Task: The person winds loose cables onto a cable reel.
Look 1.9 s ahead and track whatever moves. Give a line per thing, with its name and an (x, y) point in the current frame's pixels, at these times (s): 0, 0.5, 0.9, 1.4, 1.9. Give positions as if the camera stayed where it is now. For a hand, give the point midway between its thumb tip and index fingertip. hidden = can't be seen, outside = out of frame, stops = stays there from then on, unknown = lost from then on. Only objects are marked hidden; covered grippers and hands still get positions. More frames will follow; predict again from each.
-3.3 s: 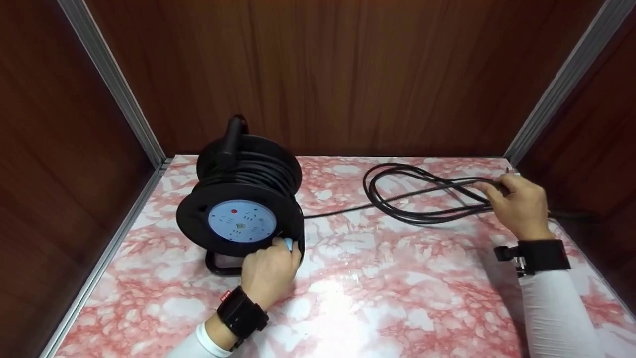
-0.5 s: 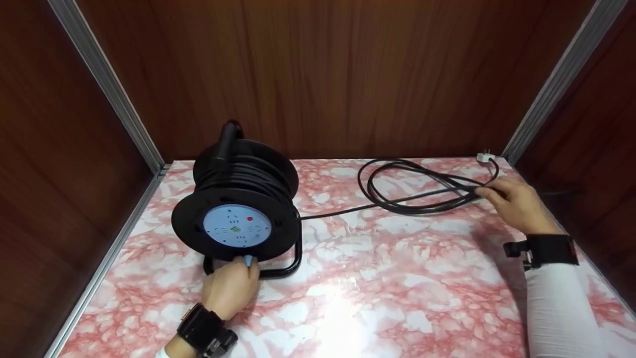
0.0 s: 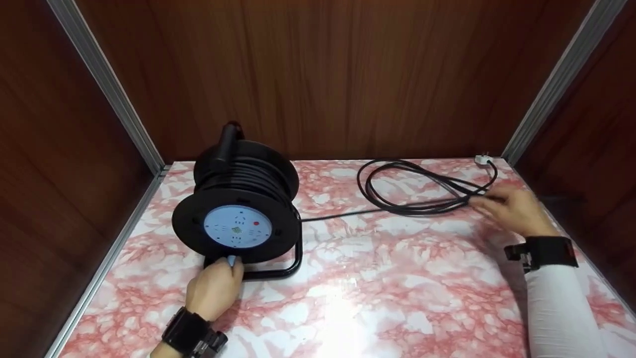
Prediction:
left hand: (241, 264) (233, 263) (216, 257) (202, 249) unknown
right hand: (479, 202) (495, 194) (487, 198) (482, 202) unknown

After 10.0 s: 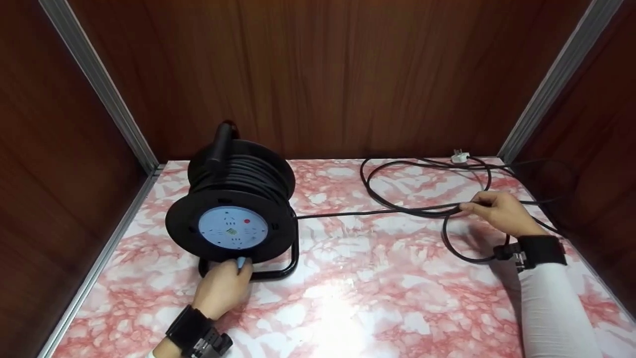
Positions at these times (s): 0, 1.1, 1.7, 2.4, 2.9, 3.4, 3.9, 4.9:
left hand: (251, 267) (221, 262) (209, 257) (192, 246) (186, 231) (200, 214) (211, 211) (250, 210)
right hand: (472, 204) (476, 195) (479, 195) (484, 193) (477, 197) (465, 212) (463, 216) (450, 217)

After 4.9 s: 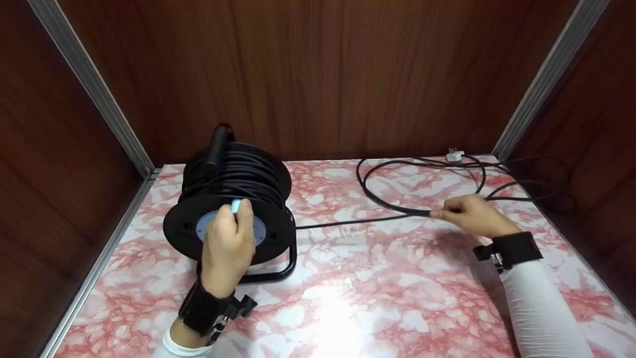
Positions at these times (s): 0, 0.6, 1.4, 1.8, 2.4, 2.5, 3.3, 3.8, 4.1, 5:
left hand: (246, 213) (276, 221) (288, 253) (276, 260) (261, 266) (256, 267) (247, 269) (244, 269) (227, 266) (192, 252)
right hand: (446, 215) (437, 219) (454, 204) (449, 213) (448, 213) (447, 215) (453, 213) (448, 217) (446, 219) (445, 223)

